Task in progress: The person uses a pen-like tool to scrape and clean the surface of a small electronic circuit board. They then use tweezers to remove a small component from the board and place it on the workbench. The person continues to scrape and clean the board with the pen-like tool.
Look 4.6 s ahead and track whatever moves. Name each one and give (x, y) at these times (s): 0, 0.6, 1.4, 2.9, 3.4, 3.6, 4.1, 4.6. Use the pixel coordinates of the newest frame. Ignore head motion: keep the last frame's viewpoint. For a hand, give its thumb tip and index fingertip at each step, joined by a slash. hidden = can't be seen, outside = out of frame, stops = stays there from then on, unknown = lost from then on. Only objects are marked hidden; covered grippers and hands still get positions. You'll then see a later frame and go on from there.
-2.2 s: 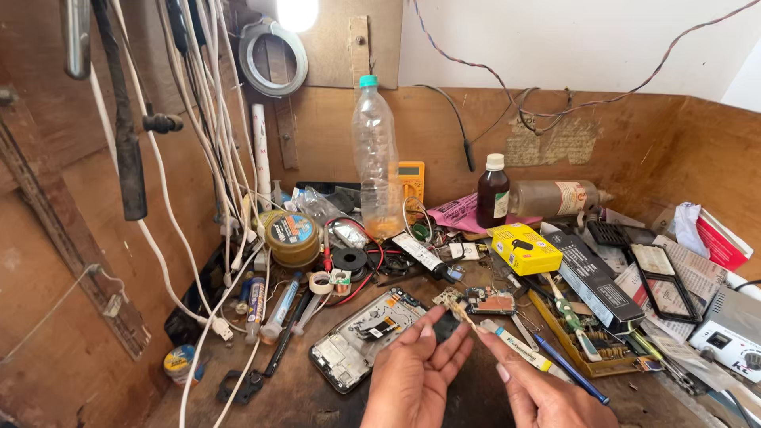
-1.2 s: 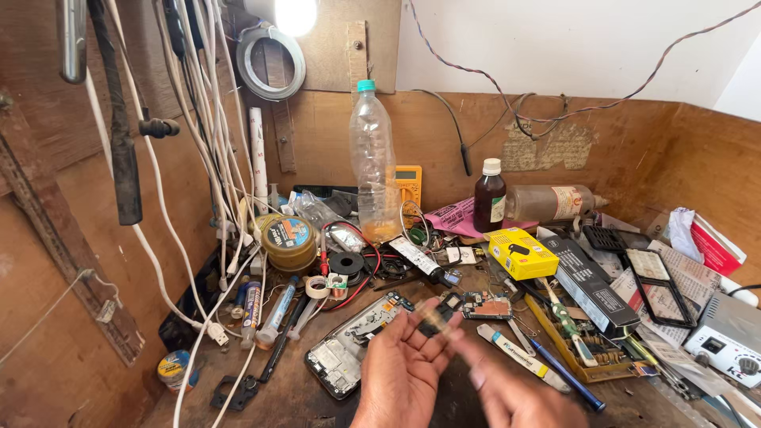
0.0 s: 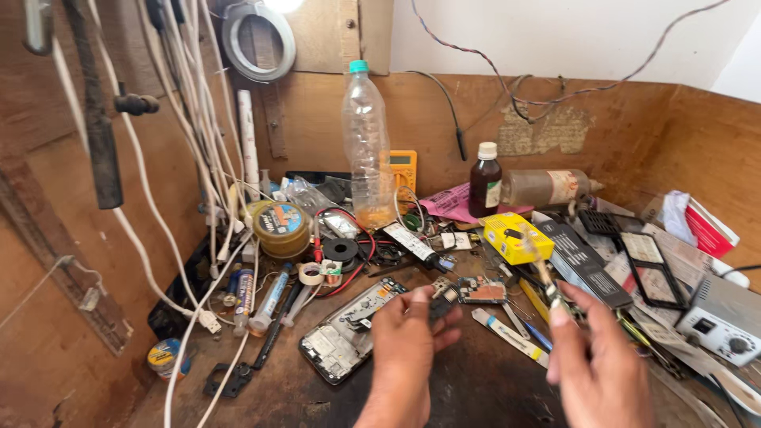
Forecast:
small black phone module: (444, 301) (461, 293) (484, 282) (490, 291) stops
pen-like cleaning brush: (543, 273) (590, 320) (586, 324) (419, 298) (430, 297) (423, 302) (420, 299) (438, 310)
opened smartphone chassis: (351, 329) (351, 329) (351, 329) (377, 315) stops
left hand: (422, 292)/(435, 297) (506, 321)/(506, 318) (472, 287)/(469, 274) (401, 339)/(367, 277) stops
right hand: (552, 318)/(554, 294) (575, 338)/(578, 332) (566, 352)/(573, 344) (449, 329)/(431, 300) (458, 314)/(443, 293) (455, 334)/(433, 306) (443, 326)/(430, 300) (458, 328)/(440, 305)

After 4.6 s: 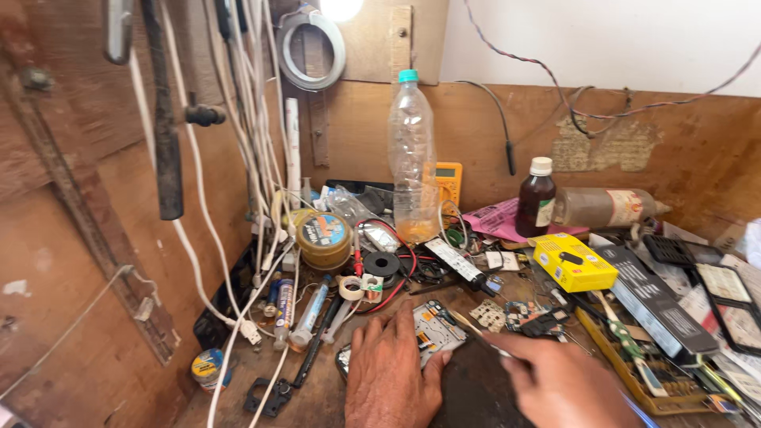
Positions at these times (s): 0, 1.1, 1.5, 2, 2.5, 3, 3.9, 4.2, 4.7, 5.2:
pen-like cleaning brush: (478, 333) (508, 337) (504, 332) (495, 344) (486, 338) (475, 340) (484, 332) (462, 318) (578, 306) hidden
right hand: (500, 355)/(481, 328) (523, 363)/(497, 332) (526, 373)/(510, 343) (517, 368)/(492, 334) (507, 370)/(486, 339) (504, 366)/(482, 334) (506, 352)/(491, 325) (482, 338)/(469, 313) (603, 332)/(609, 314) (478, 298)/(479, 297)

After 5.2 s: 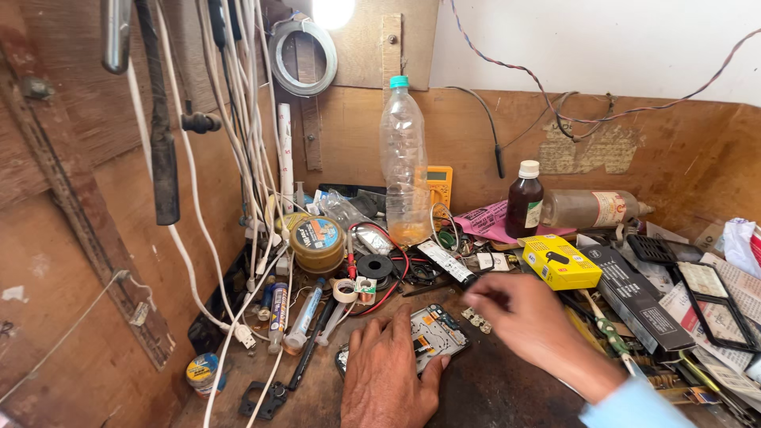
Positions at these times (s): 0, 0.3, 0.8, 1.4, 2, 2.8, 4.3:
metal tweezers: (559, 348) (559, 348) (559, 348) (559, 348) (559, 348) hidden (590, 267)
right hand: (470, 299)/(471, 298) (441, 303)/(445, 303) (440, 300)/(445, 300) (435, 298)/(441, 304) (529, 290)/(531, 296) (550, 349)/(559, 347) (622, 267)/(617, 262)

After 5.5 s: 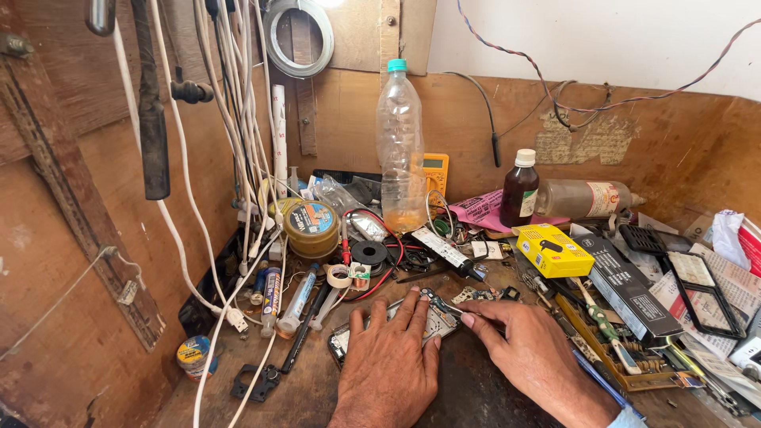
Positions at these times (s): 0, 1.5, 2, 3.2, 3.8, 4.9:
metal tweezers: (451, 307) (447, 308) (448, 306) (495, 301) (470, 317) (452, 316)
left hand: (433, 342)/(419, 295) (435, 342)/(423, 298) (434, 342)/(424, 298) (435, 347)/(405, 282) (435, 347)/(403, 281) (434, 347)/(407, 286)
right hand: (461, 318)/(465, 304) (455, 319)/(462, 308) (464, 322)/(464, 306) (499, 308)/(514, 306) (478, 326)/(482, 315) (474, 336)/(471, 315)

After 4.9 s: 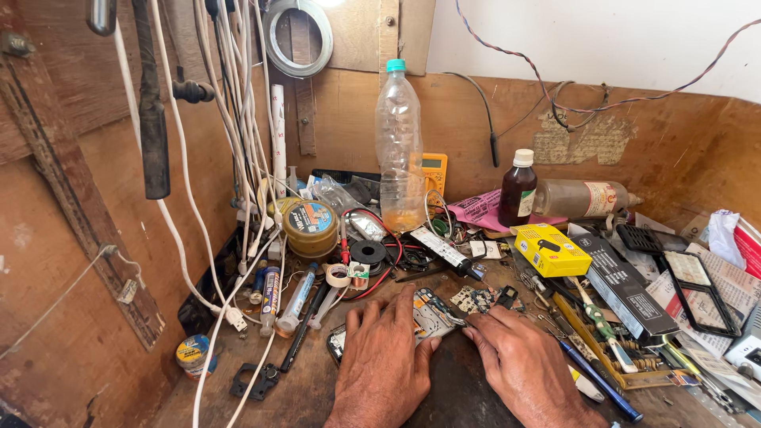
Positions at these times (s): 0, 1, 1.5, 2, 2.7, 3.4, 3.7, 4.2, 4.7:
opened smartphone chassis: (410, 322) (425, 326) (417, 283) (404, 276) (412, 279) (409, 287) (410, 286) (410, 277) (391, 291)
metal tweezers: (451, 315) (484, 313) (503, 314) (482, 309) (463, 323) (454, 330) (453, 330) (458, 327) (467, 323)
left hand: (432, 346)/(405, 285) (442, 367)/(433, 281) (416, 312)/(378, 301) (394, 284)/(384, 263) (401, 288)/(392, 265) (401, 292)/(386, 274) (400, 291)/(388, 275) (420, 293)/(415, 283) (416, 304)/(415, 292)
right hand: (473, 335)/(469, 314) (465, 323)/(475, 337) (469, 312)/(474, 320) (493, 313)/(481, 325) (467, 330)/(478, 333) (462, 338)/(466, 331) (458, 339)/(462, 329) (466, 338)/(470, 328) (476, 335)/(482, 329)

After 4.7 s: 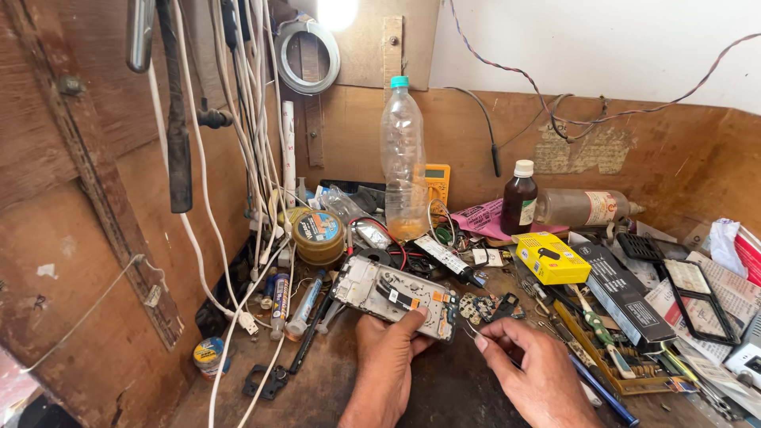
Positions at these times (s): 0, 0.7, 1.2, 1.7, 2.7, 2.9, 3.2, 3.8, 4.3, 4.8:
opened smartphone chassis: (396, 297) (379, 297) (380, 298) (379, 298) (380, 298) (380, 298) (380, 299) (398, 300) (413, 304) (422, 323)
metal tweezers: (471, 329) (444, 322) (444, 321) (445, 320) (454, 307) (468, 319) (475, 320) (494, 326) (493, 324) (487, 347)
left hand: (420, 310)/(419, 299) (404, 306)/(399, 299) (403, 306)/(396, 295) (406, 305)/(403, 296) (405, 308)/(401, 295) (405, 306)/(398, 293) (402, 306)/(394, 290) (388, 301)/(380, 291) (432, 354)/(420, 267) (443, 355)/(416, 302)
right hand: (479, 341)/(485, 336) (453, 333)/(457, 328) (449, 331)/(455, 325) (450, 329)/(456, 326) (452, 318)/(460, 323) (439, 325)/(443, 334) (440, 327)/(445, 332) (463, 323)/(460, 327) (467, 324)/(462, 325) (487, 308)/(463, 320)

